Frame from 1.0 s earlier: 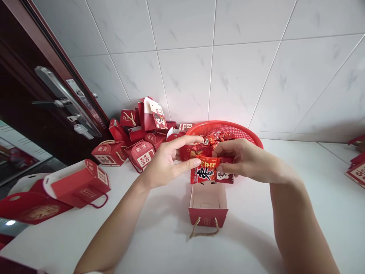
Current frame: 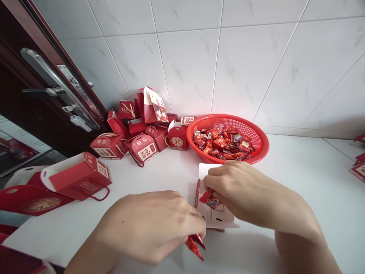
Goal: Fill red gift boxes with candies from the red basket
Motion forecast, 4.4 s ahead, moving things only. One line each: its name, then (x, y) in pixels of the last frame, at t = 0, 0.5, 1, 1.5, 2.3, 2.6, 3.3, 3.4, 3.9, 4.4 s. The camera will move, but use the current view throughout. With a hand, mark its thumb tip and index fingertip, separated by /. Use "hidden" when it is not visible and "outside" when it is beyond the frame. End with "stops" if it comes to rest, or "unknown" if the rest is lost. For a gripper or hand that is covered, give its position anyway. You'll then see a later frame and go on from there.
red gift box with tan rope handle: (214, 199) (210, 209) (207, 199) (220, 217) (215, 214) (212, 208) (212, 208) (212, 208) (214, 212) (215, 213)
red candy packet with black lettering: (210, 200) (200, 213) (194, 195) (203, 211) stops
dark red candy packet with white label: hidden hidden hidden (219, 192) (217, 223) (215, 211) stops
small orange-red candy: (194, 248) (189, 259) (190, 245) (192, 230) (196, 260) (199, 233) (213, 189) (207, 198) hidden hidden
dark red candy packet with gold print: (198, 240) (195, 252) (195, 238) (191, 219) (198, 252) (194, 219) (184, 164) (188, 172) (189, 175) (183, 191)
left hand: (186, 234)/(194, 252) (173, 244)/(186, 262) (179, 231)/(188, 249) (184, 217)/(194, 233) (182, 245)/(190, 262) (190, 219)/(199, 229) (194, 167)/(202, 159) (195, 177)/(205, 174) (193, 177)/(203, 178) (183, 193)/(191, 206)
right hand: (219, 193)/(226, 202) (206, 202)/(199, 206) (211, 185)/(202, 193) (220, 192)/(214, 200) (213, 205)/(209, 210) (212, 191)/(211, 201) (219, 183)/(215, 193) (220, 188)/(217, 203) (221, 191)/(218, 203) (221, 187)/(215, 197)

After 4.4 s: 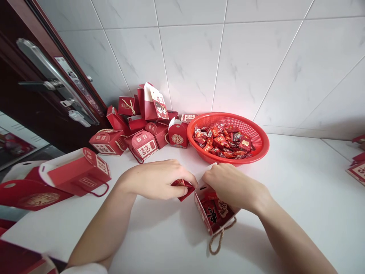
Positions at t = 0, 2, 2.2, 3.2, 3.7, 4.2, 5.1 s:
red gift box with tan rope handle: (215, 210) (216, 209) (215, 206) (209, 198) (204, 184) (202, 184) (202, 187)
dark red candy packet with gold print: (184, 188) hidden hidden hidden (208, 185) (208, 185) hidden
left hand: (183, 189)/(191, 203) (192, 202)/(200, 198) (192, 201)/(198, 197) (191, 195)/(203, 187) (183, 180)/(200, 167) (180, 180)/(193, 166) (190, 191)/(199, 180)
right hand: (221, 184)/(215, 195) (219, 188)/(220, 200) (218, 186)/(218, 197) (216, 198)/(216, 205) (225, 164)/(218, 169) (222, 187)/(232, 187) (217, 176)/(213, 165)

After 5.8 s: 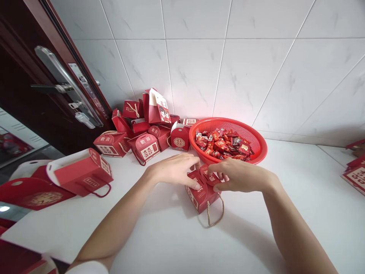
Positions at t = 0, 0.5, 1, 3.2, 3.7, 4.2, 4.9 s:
red gift box with tan rope handle: (204, 188) (204, 189) (207, 193) hidden (198, 196) (199, 195) (200, 206)
left hand: (200, 189)/(196, 175) (204, 191)/(199, 174) (209, 191)/(199, 184) unknown
right hand: (219, 185)/(218, 184) (211, 188)/(216, 186) (216, 200)/(212, 187) (225, 173)/(199, 167) (216, 178)/(202, 190) (211, 199)/(206, 194) (220, 227)/(216, 238)

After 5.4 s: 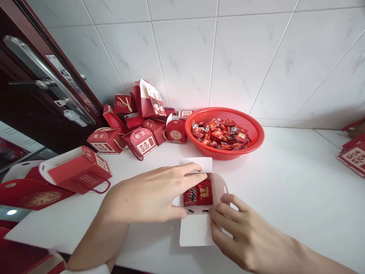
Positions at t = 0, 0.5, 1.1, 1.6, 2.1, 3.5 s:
red gift box with tan rope handle: (200, 201) (199, 188) (200, 180) (201, 178) (199, 179) (228, 185)
left hand: (184, 206)/(204, 184) (188, 185)/(206, 169) (183, 175)/(201, 147) (194, 194)/(200, 175) (196, 188)/(208, 156) (218, 181)/(221, 171)
right hand: (217, 230)/(217, 236) (217, 215)/(211, 218) (216, 174)/(208, 179) (213, 179)/(217, 165) (210, 186)/(205, 179) (231, 195)/(229, 171)

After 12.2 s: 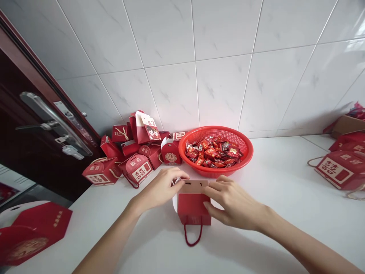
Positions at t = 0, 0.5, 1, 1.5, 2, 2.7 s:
red gift box with red rope handle: (193, 202) (206, 196) (205, 212) (206, 205) stops
left hand: (184, 180)/(189, 183) (200, 192)/(203, 177) (201, 219)/(204, 181) (209, 215)/(208, 178) (195, 151)/(196, 152) (210, 155)/(212, 152)
right hand: (206, 200)/(208, 203) (229, 197)/(232, 215) (216, 251)/(227, 243) (215, 229)/(225, 237) (229, 159)/(229, 166) (227, 159)/(234, 169)

